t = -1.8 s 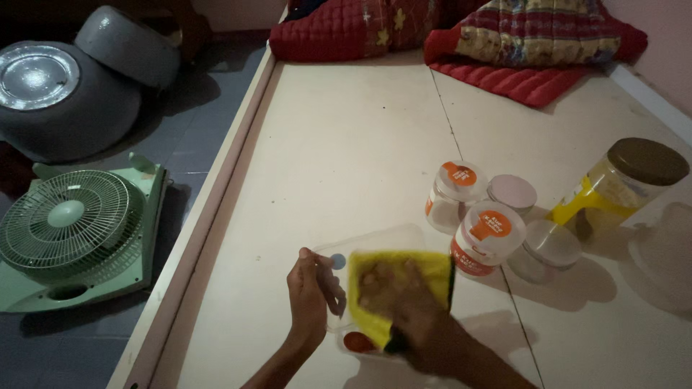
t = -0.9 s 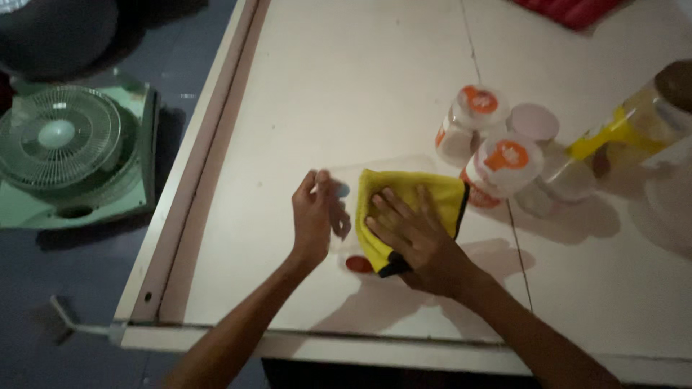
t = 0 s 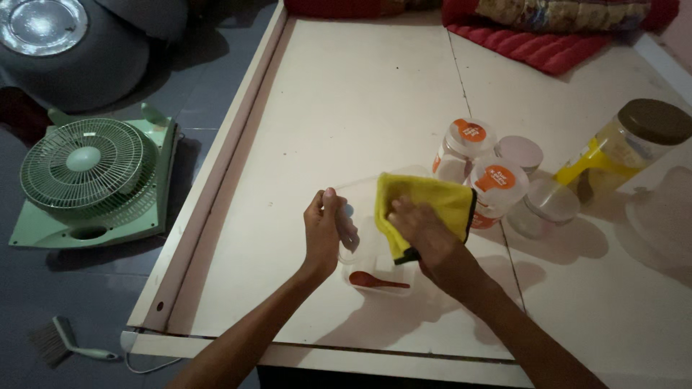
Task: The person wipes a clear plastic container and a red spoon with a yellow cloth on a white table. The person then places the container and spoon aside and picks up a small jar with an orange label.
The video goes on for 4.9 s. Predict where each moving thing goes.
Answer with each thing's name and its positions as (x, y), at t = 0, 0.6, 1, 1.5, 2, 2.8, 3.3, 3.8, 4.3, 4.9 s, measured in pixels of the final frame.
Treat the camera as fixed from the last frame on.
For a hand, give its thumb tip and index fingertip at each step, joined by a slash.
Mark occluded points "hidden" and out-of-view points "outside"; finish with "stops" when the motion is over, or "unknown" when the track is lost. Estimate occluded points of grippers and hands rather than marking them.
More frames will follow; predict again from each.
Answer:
yellow cloth with black trim: (424, 211) (430, 208) (423, 213) (431, 211) (432, 206) (409, 217) (460, 232) (480, 276) (478, 288) (478, 288)
clear rectangular plastic lid: (387, 214) (390, 225) (391, 227) (394, 226) (391, 225) (389, 226) (377, 213) (376, 212) (381, 220) (418, 173)
left hand: (327, 190)/(343, 209) (337, 195)/(346, 215) (339, 195)/(347, 217) (341, 197)/(353, 215) (338, 195)/(349, 214) (335, 192)/(347, 213) (319, 189)/(333, 205) (315, 186)/(327, 207) (326, 188)/(342, 210) (348, 200)/(347, 189)
right hand: (414, 242)/(390, 212) (415, 236)/(393, 211) (407, 242)/(385, 222) (400, 253)/(390, 217) (413, 241)/(394, 211) (400, 249)/(373, 230) (485, 259)/(463, 224) (454, 319)/(434, 266) (427, 248)/(412, 219) (455, 218)/(435, 209)

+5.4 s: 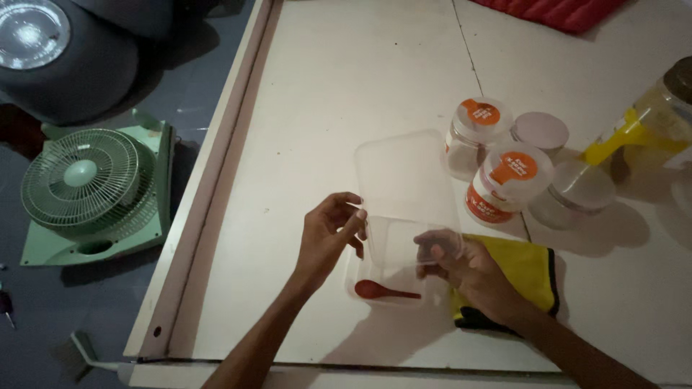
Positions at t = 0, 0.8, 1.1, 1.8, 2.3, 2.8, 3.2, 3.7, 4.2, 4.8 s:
clear rectangular plastic lid: (408, 199) (347, 224) (315, 232) (231, 281) (213, 310) (212, 328) (223, 302) stops
red spoon: (383, 292) (383, 292) (383, 292) (383, 292) (383, 292) (383, 292) (383, 292) (383, 292) (388, 298) (416, 265)
left hand: (362, 211)/(362, 203) (319, 203)/(322, 193) (279, 220)/(284, 212) (222, 262)/(208, 262) (220, 273)/(202, 278) (220, 274)/(204, 278) (259, 270)/(242, 276) (353, 289)/(358, 274) (386, 263)/(385, 251) (377, 209)/(377, 209)
right hand: (437, 248)/(418, 247) (422, 252)/(421, 265) (374, 219)/(371, 208) (270, 237)/(271, 233) (253, 257)/(266, 252) (247, 274)/(251, 268) (283, 263)/(281, 256) (393, 290)/(391, 273) (390, 299)/(399, 296) (419, 268)/(415, 259)

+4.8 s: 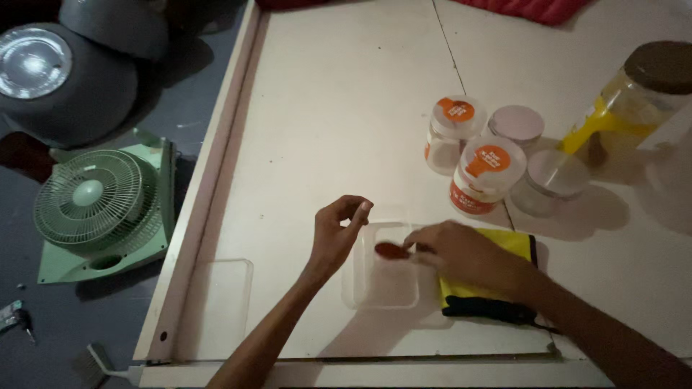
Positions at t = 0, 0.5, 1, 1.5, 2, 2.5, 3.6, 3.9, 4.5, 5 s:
yellow cloth with black trim: (489, 277) (489, 277) (494, 260) (467, 255) (471, 224) (436, 238) (463, 213) (458, 224) (447, 231) (463, 221)
red spoon: (402, 254) (410, 229) (405, 240) (387, 228) (371, 218) (370, 218) (405, 230) (409, 229) (411, 231) (423, 223)
left hand: (369, 203)/(369, 204) (411, 237)/(413, 235) (410, 245)/(399, 259) (390, 233)/(385, 248) (375, 219)/(391, 208) (377, 221)/(393, 224) (403, 245)/(425, 231) (402, 243)/(412, 241) (403, 247)/(412, 237) (409, 251)/(410, 243)
right hand: (412, 258)/(409, 250) (420, 248)/(418, 241) (458, 311)/(465, 280) (465, 233)/(453, 225) (527, 175)/(493, 178) (492, 191)/(454, 195) (496, 206)/(473, 200) (500, 205)/(465, 200) (452, 247)/(455, 234) (470, 220)/(477, 201)

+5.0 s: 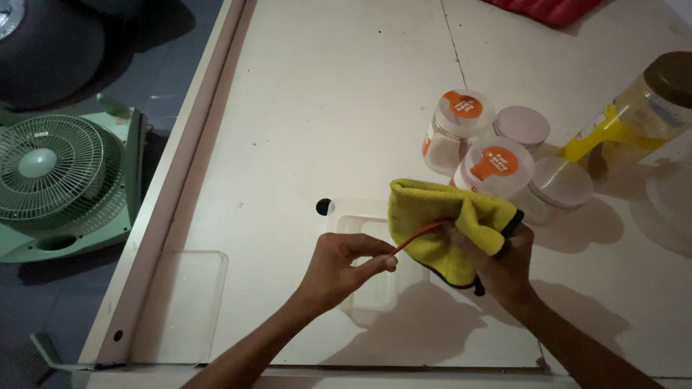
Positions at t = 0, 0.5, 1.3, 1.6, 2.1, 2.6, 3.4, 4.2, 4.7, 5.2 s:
yellow cloth with black trim: (451, 229) (442, 223) (436, 244) (440, 237) (437, 238) (440, 209) (419, 213) (416, 216) (424, 215) (422, 245)
red spoon: (417, 234) (424, 240) (413, 243) (411, 235) (411, 237) (396, 212) (387, 229) (388, 232) (393, 237) (387, 247)
left hand: (394, 261)/(395, 252) (396, 274)/(397, 265) (389, 261)/(382, 253) (385, 250)/(383, 222) (381, 250)/(381, 244) (364, 232)/(363, 240) (368, 232)/(367, 258) (368, 232)/(368, 256) (377, 240)/(373, 257) (371, 232)/(368, 246)
right hand: (459, 230)/(467, 209) (457, 233)/(457, 212) (441, 228)/(439, 210) (445, 228)/(445, 205) (443, 226)/(443, 205) (497, 198)/(462, 192) (436, 253)/(410, 221) (438, 251)/(409, 220) (439, 248)/(410, 224) (428, 263)/(425, 232)

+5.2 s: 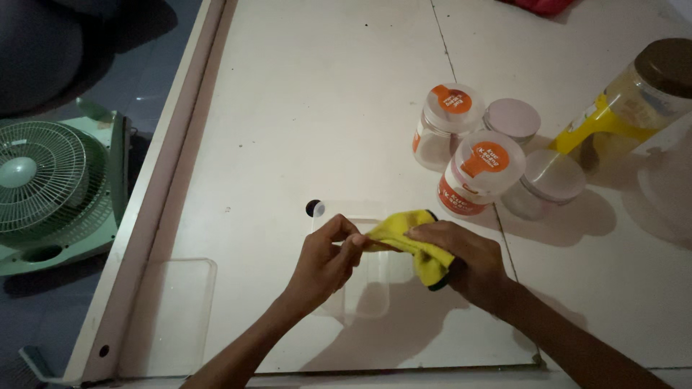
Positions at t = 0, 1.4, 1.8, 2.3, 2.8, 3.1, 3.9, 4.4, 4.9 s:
yellow cloth with black trim: (414, 243) (432, 249) (432, 243) (424, 253) (448, 232) (439, 237) (434, 239) (422, 224) (414, 227)
red spoon: (378, 246) (397, 233) (406, 232) (417, 247) (399, 222) (400, 224) (408, 239) (399, 239) (383, 235)
left hand: (362, 232)/(359, 246) (354, 231)/(350, 238) (364, 239)/(354, 245) (372, 253)/(362, 261) (361, 234)/(353, 244) (359, 232)/(359, 239) (367, 243)/(370, 266) (364, 241)/(373, 253) (357, 231)/(372, 244)
right hand: (421, 260)/(416, 230) (463, 208)/(433, 206) (469, 203)/(432, 204) (460, 206)/(429, 205) (481, 201)/(444, 194) (480, 203)/(443, 195) (439, 248)/(431, 222) (438, 251)/(425, 217) (422, 259)/(403, 235)

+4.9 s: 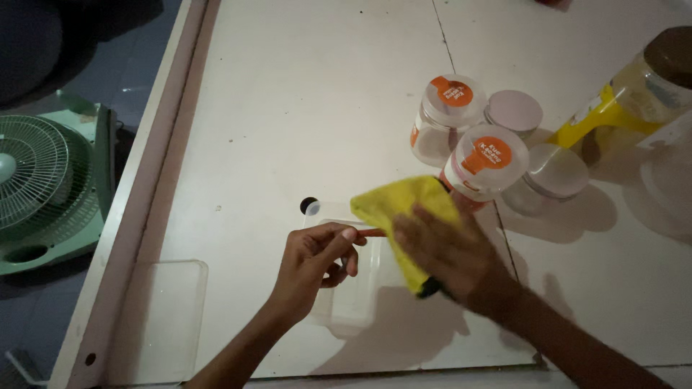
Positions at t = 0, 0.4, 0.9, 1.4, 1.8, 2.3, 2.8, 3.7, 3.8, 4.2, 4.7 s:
yellow cloth with black trim: (411, 225) (417, 219) (417, 227) (413, 229) (417, 240) (418, 237) (425, 251) (433, 273) (423, 273) stops
red spoon: (378, 232) (378, 223) (369, 247) (368, 250) (371, 255) (380, 251) (394, 253) (401, 257) (399, 256) (402, 249) (400, 248)
left hand: (352, 229)/(368, 242) (348, 228)/(362, 242) (360, 237)/(373, 249) (362, 244)/(376, 250) (365, 248)/(376, 258) (368, 252)/(379, 264) (362, 253)/(368, 250) (362, 250)/(367, 251) (362, 250)/(366, 251) (363, 248)/(368, 245) (364, 249)/(369, 243)
right hand: (419, 257)/(399, 233) (420, 259)/(401, 233) (401, 267)/(381, 251) (401, 274)/(378, 258) (402, 282)/(381, 265) (410, 269)/(391, 249) (422, 249)/(415, 228) (420, 255)/(408, 240) (424, 254)/(409, 236) (423, 242)/(409, 229) (422, 242)/(407, 228)

